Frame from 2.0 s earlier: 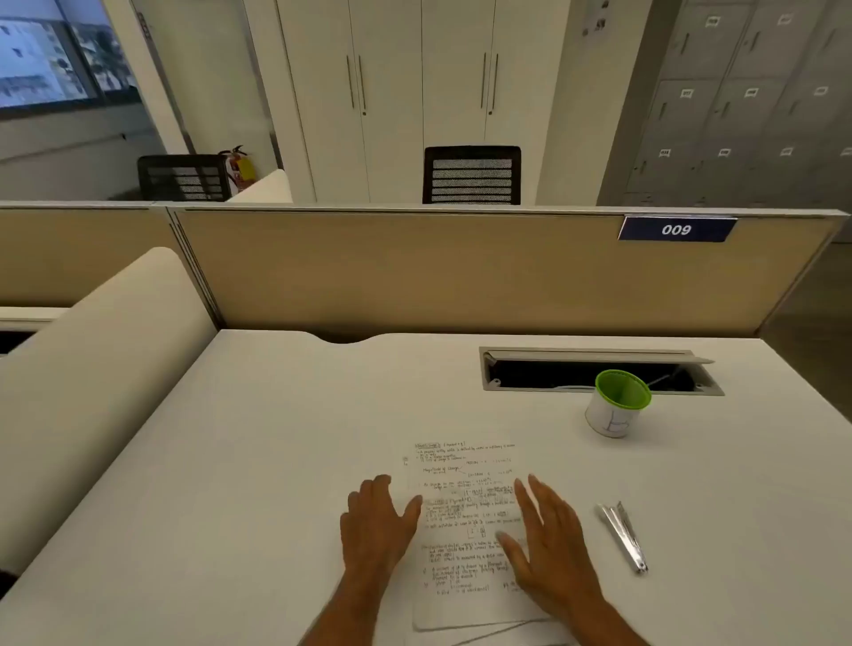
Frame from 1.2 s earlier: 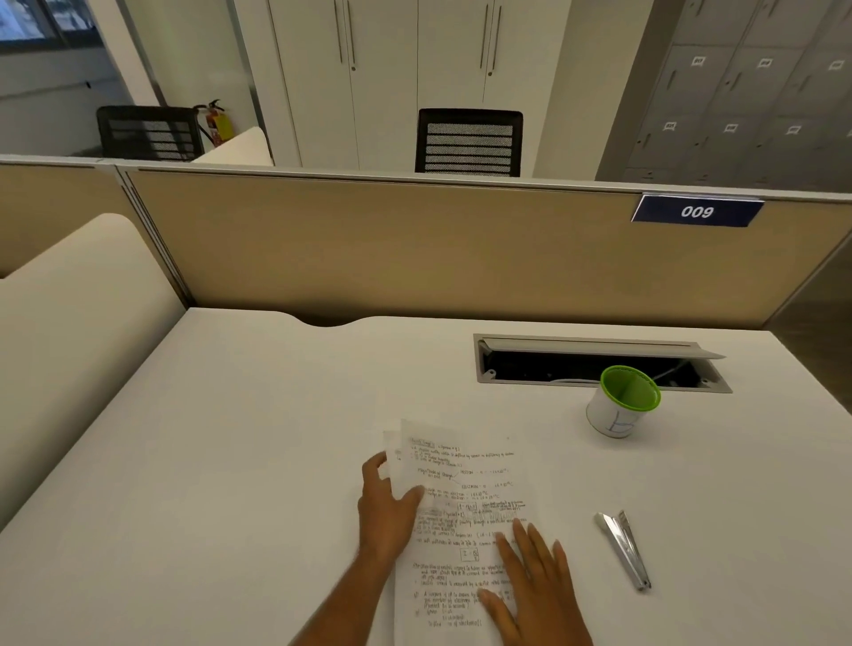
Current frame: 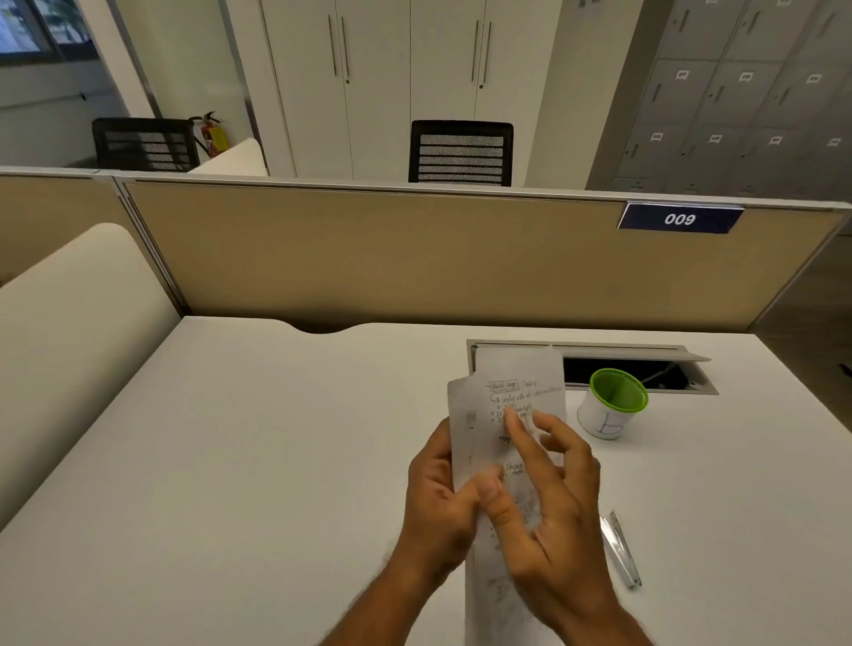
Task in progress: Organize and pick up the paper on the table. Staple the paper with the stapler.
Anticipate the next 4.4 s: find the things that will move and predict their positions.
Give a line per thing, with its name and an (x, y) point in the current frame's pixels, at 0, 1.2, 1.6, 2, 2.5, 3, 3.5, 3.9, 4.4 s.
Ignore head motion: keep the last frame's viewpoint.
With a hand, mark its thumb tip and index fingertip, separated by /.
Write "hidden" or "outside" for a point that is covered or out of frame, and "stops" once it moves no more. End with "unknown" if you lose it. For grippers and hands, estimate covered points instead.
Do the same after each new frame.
stack of handwritten papers: (509, 486) (486, 580) (486, 593) (503, 606) (509, 621) (516, 637) stops
silver metal stapler: (622, 550) (622, 550) (612, 536) (578, 498) (522, 534) (510, 553) (497, 524) stops
left hand: (503, 459)/(493, 405) (425, 494)/(409, 503) (420, 515)/(410, 519) (449, 537)/(431, 503) (478, 540)/(456, 486) (469, 543)/(463, 497) (484, 558)/(465, 499) stops
right hand: (479, 477)/(507, 409) (591, 492)/(594, 483) (586, 544)/(612, 520) (568, 498)/(583, 467) (513, 531)/(520, 519) (503, 562)/(496, 530) (492, 531)/(491, 518) stops

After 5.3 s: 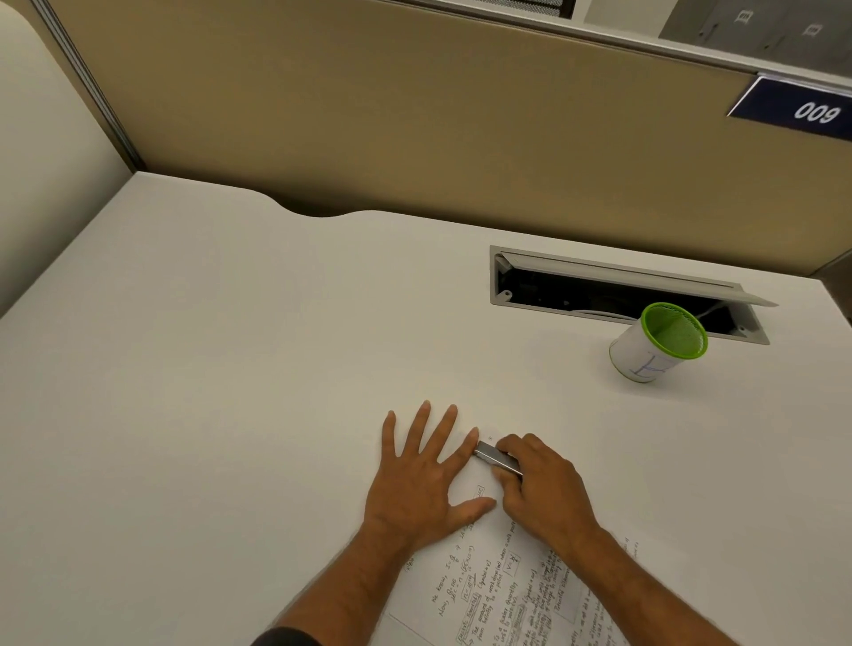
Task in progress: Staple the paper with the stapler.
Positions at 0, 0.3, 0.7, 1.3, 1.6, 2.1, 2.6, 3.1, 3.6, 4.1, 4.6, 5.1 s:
silver metal stapler: (502, 459) (506, 456) (507, 456) (512, 457) (508, 456) (504, 451) (508, 456) (513, 458) (507, 460) (499, 460) (500, 461) (613, 443)
right hand: (498, 467)/(495, 453) (496, 466)/(506, 457) (501, 463)/(509, 458) (503, 458)/(514, 459) (498, 465)/(507, 458) (493, 458)/(508, 456) (499, 455)/(504, 452) (503, 459)/(498, 442) (496, 462)/(490, 443) (497, 466)/(485, 446) (502, 469)/(491, 449) (593, 453)/(602, 436)

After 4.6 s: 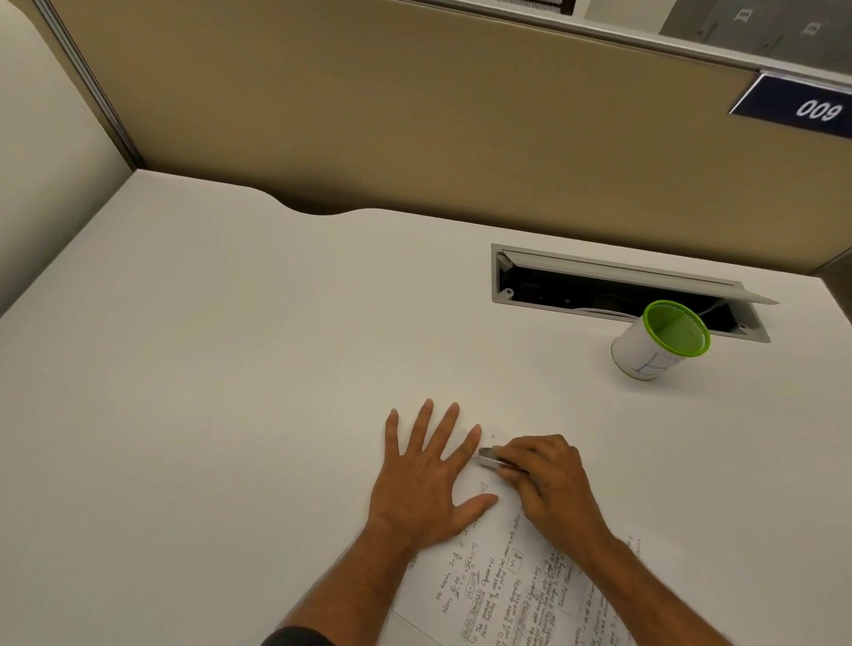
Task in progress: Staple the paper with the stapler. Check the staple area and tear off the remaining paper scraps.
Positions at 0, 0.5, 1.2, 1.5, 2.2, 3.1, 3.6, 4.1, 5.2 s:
stack of handwritten papers: (515, 570) (515, 570) (515, 570) (522, 568) (587, 535) outside outside outside outside
silver metal stapler: (503, 459) (615, 440) (619, 457) stops
left hand: (493, 495)/(474, 430) (493, 497)/(473, 431) (497, 500)/(471, 423) (503, 502)/(466, 412) (588, 407)/(589, 389) (651, 445)/(676, 412) (635, 444)/(652, 419) (647, 446)/(692, 416) (675, 419)/(709, 456)
right hand: (505, 467)/(494, 447) (595, 451)/(604, 434) (500, 497)/(534, 436) (505, 504)/(524, 479) (551, 458)/(561, 411) (681, 441)/(717, 404) (680, 451)/(702, 424) (683, 442)/(710, 432) (673, 437)/(706, 445)

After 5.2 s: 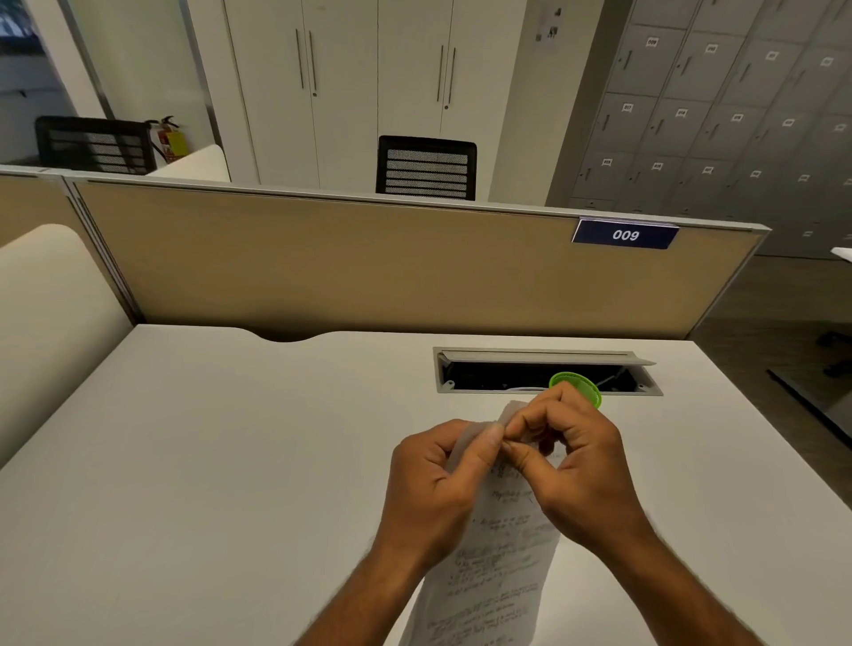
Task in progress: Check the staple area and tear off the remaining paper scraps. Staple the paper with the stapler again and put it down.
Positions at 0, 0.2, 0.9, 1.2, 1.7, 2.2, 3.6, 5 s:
stack of handwritten papers: (495, 530) (497, 529) (490, 519) (468, 493) (457, 445) (455, 438) (466, 459) (437, 446)
left hand: (490, 424)/(516, 444) (487, 419)/(509, 451) (506, 439)/(508, 421) (489, 427)/(494, 400) (456, 402)/(459, 373) (454, 397)/(455, 372) (431, 430)/(397, 388) (381, 403)/(398, 422)
right hand: (499, 438)/(507, 435) (496, 436)/(502, 432) (496, 429)/(507, 428) (511, 422)/(521, 421) (583, 387)/(583, 386) (586, 387)/(581, 387) (508, 452)/(524, 411) (546, 553)/(574, 524)

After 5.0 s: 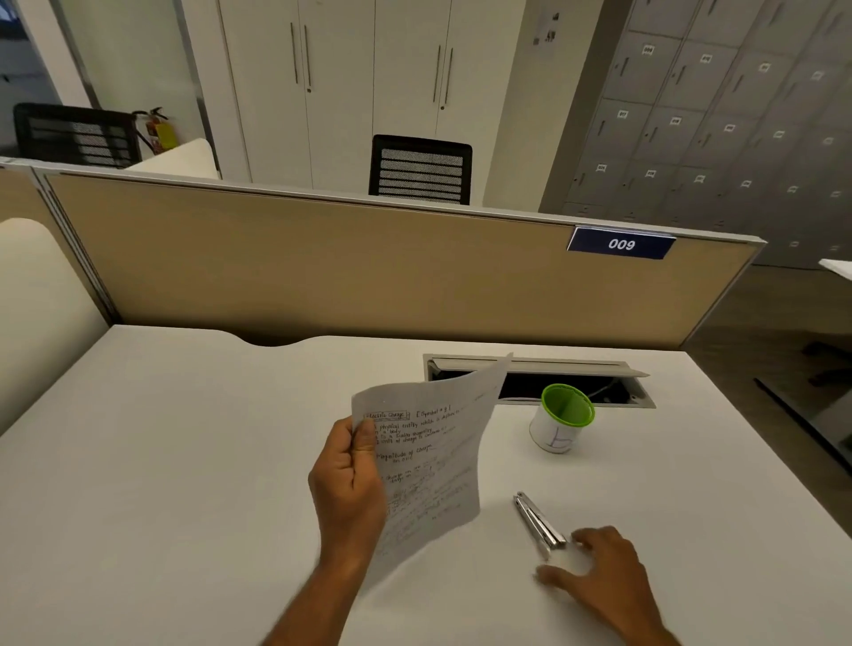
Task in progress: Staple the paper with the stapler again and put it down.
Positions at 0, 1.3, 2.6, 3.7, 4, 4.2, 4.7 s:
stack of handwritten papers: (423, 469) (469, 557) (491, 579) (472, 567) (467, 565) (470, 568) (474, 571)
silver metal stapler: (539, 523) (528, 414) (471, 458) (620, 483) (607, 546) (603, 572) (598, 579)
left hand: (364, 422)/(382, 443) (432, 446)/(443, 477) (455, 470)/(471, 477) (420, 460)/(436, 485) (412, 462)/(430, 488) stops
right hand: (536, 576)/(565, 544) (527, 426)/(499, 387) (444, 494)/(453, 463) (599, 433)/(599, 438) (580, 542)/(592, 547) (575, 561)/(590, 571) (566, 576)/(596, 577)

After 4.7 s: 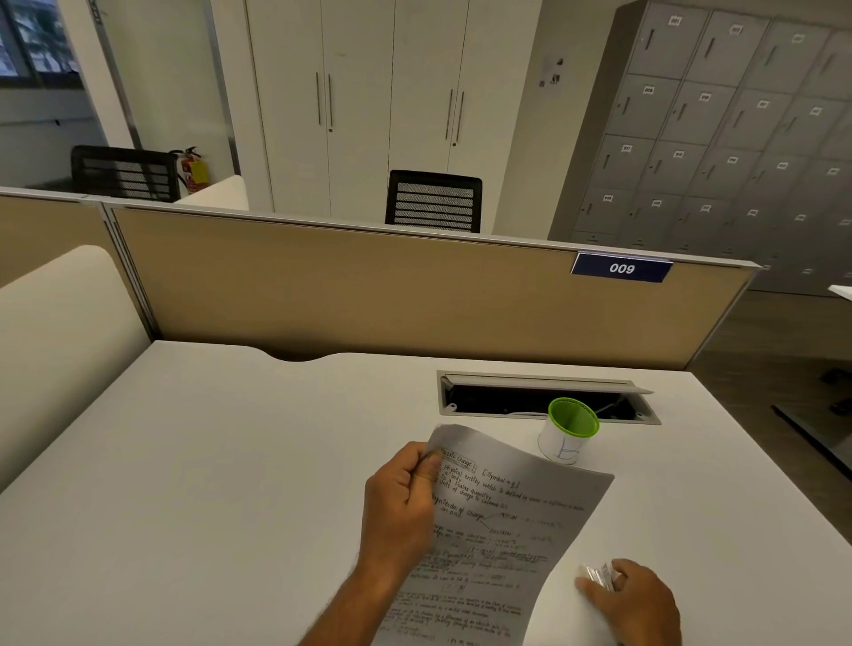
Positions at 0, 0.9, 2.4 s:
stack of handwritten papers: (485, 546) (484, 529) (445, 569)
silver metal stapler: (603, 578) hidden (607, 601)
left hand: (432, 454)/(449, 476) (424, 451)/(432, 454) (406, 571)/(374, 564)
right hand: (573, 578)/(602, 580) (532, 556)/(531, 536) (487, 573)/(515, 562)

